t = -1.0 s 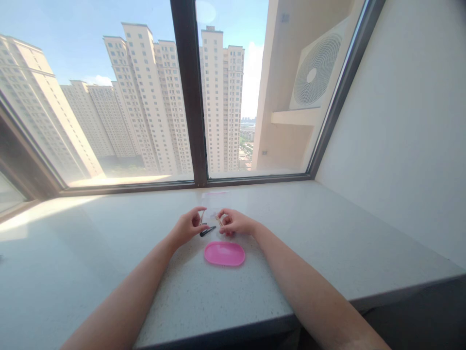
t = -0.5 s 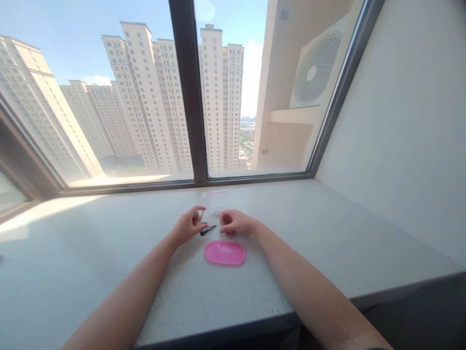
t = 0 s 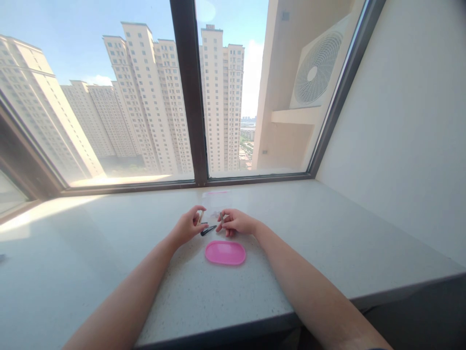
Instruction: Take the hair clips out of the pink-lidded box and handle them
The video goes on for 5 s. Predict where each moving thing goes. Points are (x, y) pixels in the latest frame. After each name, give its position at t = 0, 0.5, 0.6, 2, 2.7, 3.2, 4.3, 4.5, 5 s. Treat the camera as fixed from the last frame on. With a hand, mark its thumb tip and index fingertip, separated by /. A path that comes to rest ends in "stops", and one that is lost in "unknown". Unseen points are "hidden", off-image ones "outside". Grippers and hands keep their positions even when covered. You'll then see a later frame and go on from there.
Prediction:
left hand: (207, 225)/(206, 212) (207, 224)/(206, 211) (208, 225)/(207, 211) (210, 227)/(209, 216) (209, 224)/(208, 227) (204, 214)/(205, 222) (202, 215)/(199, 224) stops

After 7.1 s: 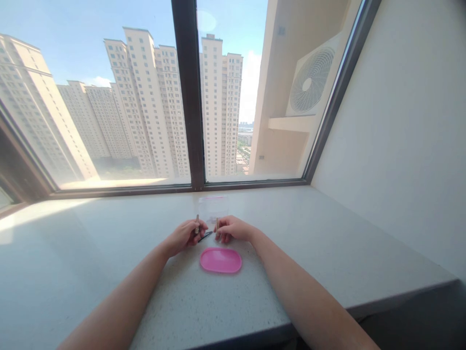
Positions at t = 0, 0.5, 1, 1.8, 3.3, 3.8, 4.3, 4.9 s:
beige hair clip: (197, 224) (199, 229) (200, 235) (197, 249) (194, 244) (200, 245) stops
left hand: (201, 226)/(206, 228) (201, 234)/(207, 234) (202, 238)/(205, 234) (201, 247)/(202, 249) (205, 232)/(200, 240) (205, 240)/(203, 241) (202, 245)/(203, 240) (201, 248)/(205, 243)

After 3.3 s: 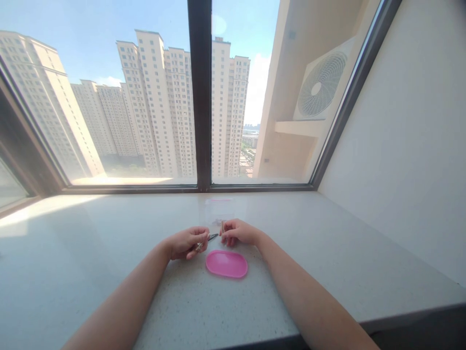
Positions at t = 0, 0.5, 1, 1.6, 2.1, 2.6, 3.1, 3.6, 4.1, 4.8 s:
beige hair clip: (199, 245) (205, 247) (206, 244) (207, 245) (208, 242) (206, 245) (208, 246) (208, 243) stops
left hand: (211, 234)/(205, 242) (211, 242)/(208, 243) (207, 247)/(208, 242) (207, 249)/(210, 245) (208, 248)/(209, 244) (210, 242)/(208, 243) (211, 243)/(209, 244) stops

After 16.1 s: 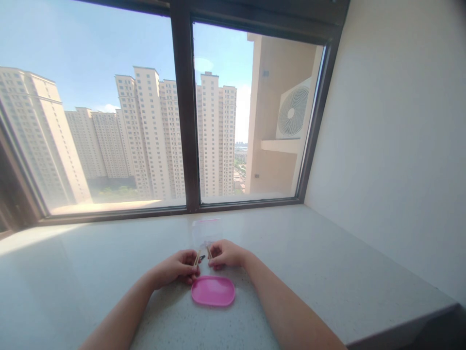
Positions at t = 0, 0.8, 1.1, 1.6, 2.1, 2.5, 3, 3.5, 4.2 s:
left hand: (200, 271)/(200, 265) (200, 272)/(200, 265) (200, 271)/(200, 265) (199, 270)/(201, 259) (198, 270)/(204, 248) stops
right hand: (209, 268)/(210, 260) (209, 268)/(210, 260) (209, 268)/(210, 260) (209, 268)/(211, 260) (210, 267)/(208, 251) (210, 268)/(207, 247) stops

